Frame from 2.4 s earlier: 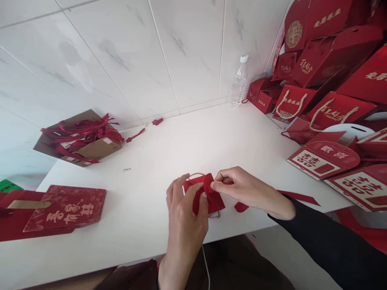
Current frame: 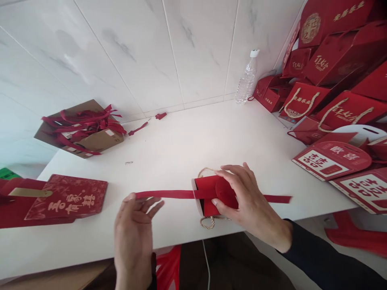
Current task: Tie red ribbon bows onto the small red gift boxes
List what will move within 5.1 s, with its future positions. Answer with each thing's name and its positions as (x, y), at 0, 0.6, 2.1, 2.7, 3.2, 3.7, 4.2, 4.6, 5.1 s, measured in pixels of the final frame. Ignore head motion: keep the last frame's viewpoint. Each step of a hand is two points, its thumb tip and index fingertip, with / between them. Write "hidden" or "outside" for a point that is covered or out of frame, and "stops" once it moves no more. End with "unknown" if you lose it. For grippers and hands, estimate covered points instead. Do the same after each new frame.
small red gift box with gold cord handles: (213, 197) (218, 195) (232, 204) (235, 203) (233, 200) (229, 198) (229, 198) (229, 198) (232, 198)
red satin ribbon: (190, 194) (197, 190) (210, 176) (218, 181) (222, 181) (219, 184) (222, 186) (224, 195) (225, 196)
left hand: (140, 193)/(139, 198) (192, 195)/(195, 188) (226, 179)/(230, 203) (218, 188)/(230, 183) (216, 187)/(217, 189) (212, 188)/(207, 190) (212, 195)/(207, 199) (205, 198)/(202, 202) (219, 205)/(216, 190)
right hand: (217, 196)/(214, 174) (241, 186)/(242, 203) (225, 182)/(217, 180) (230, 180)/(220, 186) (233, 172)/(240, 186) (241, 185)/(236, 185) (254, 174)/(251, 182) (261, 172)/(255, 178) (248, 178)/(253, 197)

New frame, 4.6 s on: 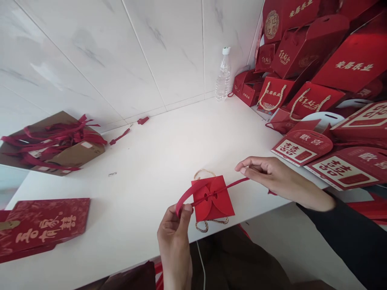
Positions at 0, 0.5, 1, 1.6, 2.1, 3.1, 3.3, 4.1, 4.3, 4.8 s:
small red gift box with gold cord handles: (212, 198) (215, 198) (217, 199) (220, 203) (219, 200) (220, 201) (220, 199) (224, 209) (228, 207) (225, 213)
red satin ribbon: (207, 196) (208, 197) (214, 194) (208, 178) (212, 184) (210, 183) (210, 182) (215, 202) (218, 191) (218, 198)
left hand: (188, 202)/(187, 206) (200, 208)/(199, 192) (195, 192)/(202, 196) (211, 188)/(215, 195) (207, 190)/(208, 187) (211, 190)/(213, 183) (207, 186)/(212, 189) (228, 198)/(231, 205) (225, 192)/(231, 200) (219, 182)/(218, 207)
right hand: (239, 169)/(236, 174) (229, 176)/(236, 193) (227, 167)/(227, 178) (217, 182)/(207, 183) (227, 178)/(220, 180) (221, 185)/(215, 188) (231, 179)/(226, 180) (225, 195)/(215, 197) (226, 189)/(217, 188) (224, 186)/(217, 188)

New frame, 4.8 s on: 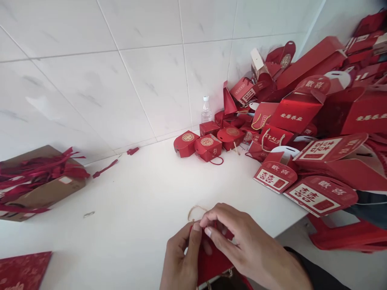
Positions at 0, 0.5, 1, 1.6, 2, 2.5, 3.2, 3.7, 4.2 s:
small red gift box with gold cord handles: (213, 256) (210, 254) (212, 250) (216, 245) (218, 246) (217, 244) (214, 245) (213, 247) (214, 248)
red satin ribbon: (206, 238) (204, 234) (206, 233) (203, 232) (203, 228) (206, 228) (212, 242) stops
left hand: (205, 219)/(207, 249) (201, 221)/(209, 247) (209, 232)/(211, 233) (203, 237)/(203, 223) (201, 237)/(209, 237) (198, 244)/(208, 235) (193, 273)/(199, 274) (194, 280)/(196, 281) (196, 271)/(200, 282)
right hand: (211, 222)/(204, 225) (211, 232)/(210, 240) (214, 236)/(203, 220) (212, 227)/(205, 233) (210, 226)/(201, 231) (216, 223)/(217, 232) (225, 213)/(227, 219) (224, 213)/(224, 217) (219, 212)/(218, 218)

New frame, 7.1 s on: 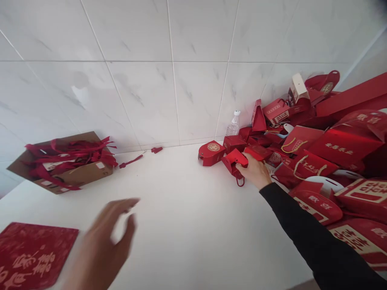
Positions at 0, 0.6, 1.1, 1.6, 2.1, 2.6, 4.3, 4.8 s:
red gift box with red cord handles: (235, 163) (232, 184) stops
small red box with gold emblem and lettering: (211, 153) (208, 147) (209, 146) (200, 147) (185, 142) (186, 142) stops
small red box with gold emblem and red cords: (234, 143) (234, 143) (231, 144) (219, 144) (213, 148) (215, 144) stops
red satin ribbon: hidden hidden hidden hidden hidden hidden (86, 155) (84, 118)
left hand: (139, 209)/(136, 200) (204, 151)/(193, 137) (205, 152)/(193, 137) (201, 151)/(195, 141) (185, 144)/(186, 134) (186, 153)/(182, 149) (107, 161)/(100, 157) (75, 124)/(82, 128)
right hand: (236, 163)/(238, 155) (241, 174)/(242, 170) (227, 145)/(236, 138) (218, 144)/(221, 139) (216, 142)/(216, 145) (218, 145)/(218, 147) unknown

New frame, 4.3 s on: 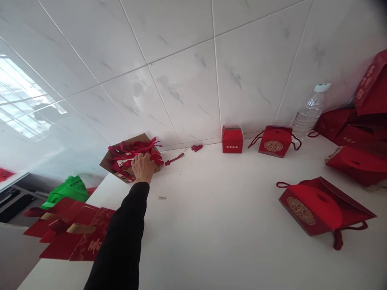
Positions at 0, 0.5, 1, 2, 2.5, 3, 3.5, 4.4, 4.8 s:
red gift box with red cord handles: (323, 208) (323, 208) (323, 208) (290, 263) (300, 272) (302, 277) (305, 279) outside outside
red satin ribbon: (140, 153) (133, 123) outside outside outside outside outside outside outside
left hand: (155, 158)/(150, 154) (127, 130)/(133, 133) unknown

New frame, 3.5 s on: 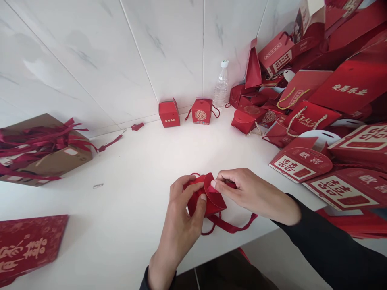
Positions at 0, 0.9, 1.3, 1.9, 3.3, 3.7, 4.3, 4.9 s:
red gift box with red cord handles: (206, 197) (205, 203) (205, 205) (206, 205) (202, 202) (210, 202) (220, 213) (224, 213)
red satin ribbon: (230, 228) (222, 238) (224, 239) (223, 238) (165, 207) (195, 221) (241, 218) (240, 193)
left hand: (201, 196)/(208, 185) (194, 203)/(187, 191) (190, 203)/(186, 193) (189, 201)/(186, 193) (134, 217)/(136, 216) unknown
right hand: (213, 181)/(227, 194) (203, 187)/(205, 193) (198, 190)/(200, 197) (196, 187)/(196, 192) (228, 205)/(227, 175) (230, 217)/(235, 220) (248, 201)/(236, 195) (260, 193)/(253, 202)

